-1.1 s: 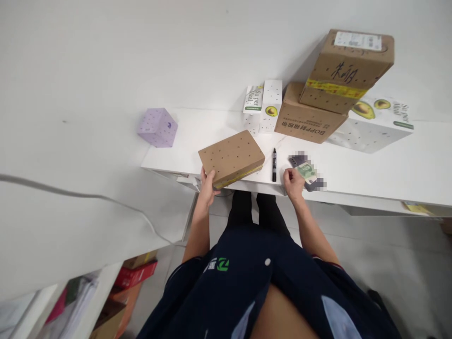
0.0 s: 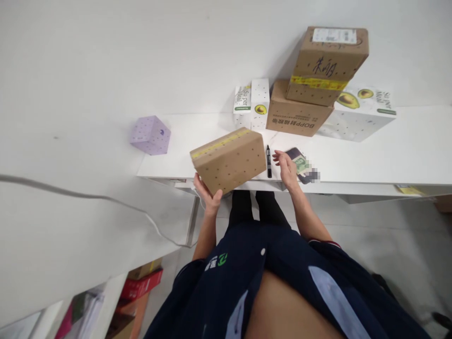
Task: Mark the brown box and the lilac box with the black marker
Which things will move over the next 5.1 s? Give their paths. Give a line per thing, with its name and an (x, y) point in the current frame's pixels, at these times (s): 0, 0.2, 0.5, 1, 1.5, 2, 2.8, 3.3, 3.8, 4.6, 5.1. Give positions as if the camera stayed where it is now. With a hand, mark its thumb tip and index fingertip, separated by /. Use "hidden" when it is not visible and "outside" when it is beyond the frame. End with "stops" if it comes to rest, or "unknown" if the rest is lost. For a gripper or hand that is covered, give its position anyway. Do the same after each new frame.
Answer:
brown box with yellow tape: (229, 161) (236, 166) (235, 168) (220, 157) (216, 146) (221, 161) (225, 159) stops
black marker: (269, 162) (269, 162) (269, 162) (269, 162) (269, 162) (269, 162) (266, 165) (267, 138) (247, 137) (244, 138) (266, 137)
left hand: (221, 189)/(198, 173) (231, 190)/(208, 174) (230, 197)/(203, 178) (226, 180)/(210, 163) (221, 157)/(202, 140) (192, 152)/(189, 153) (242, 164)/(234, 151) (247, 163)/(235, 151) stops
right hand: (280, 157)/(274, 153) (275, 159)/(267, 152) (272, 162)/(264, 156) (263, 162)/(268, 152) (264, 160)/(269, 151) (260, 156)/(254, 146) (266, 159)/(264, 156) (263, 132)/(262, 134) (240, 138)/(241, 142) (237, 140)/(239, 143) (262, 130)/(256, 131)

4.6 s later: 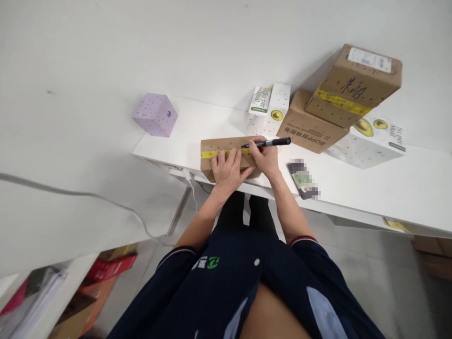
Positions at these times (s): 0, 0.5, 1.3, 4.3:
black marker: (268, 143) (291, 147) (271, 167) (271, 167)
smartphone with banknote in its case: (303, 179) (303, 179) (301, 177) (251, 179)
left hand: (254, 168)/(243, 150) (254, 167)/(243, 150) (255, 167)/(243, 150) (241, 163)/(242, 155)
right hand: (250, 141)/(250, 145) (277, 137)/(270, 137) (289, 177)/(300, 164) (266, 172)/(241, 170)

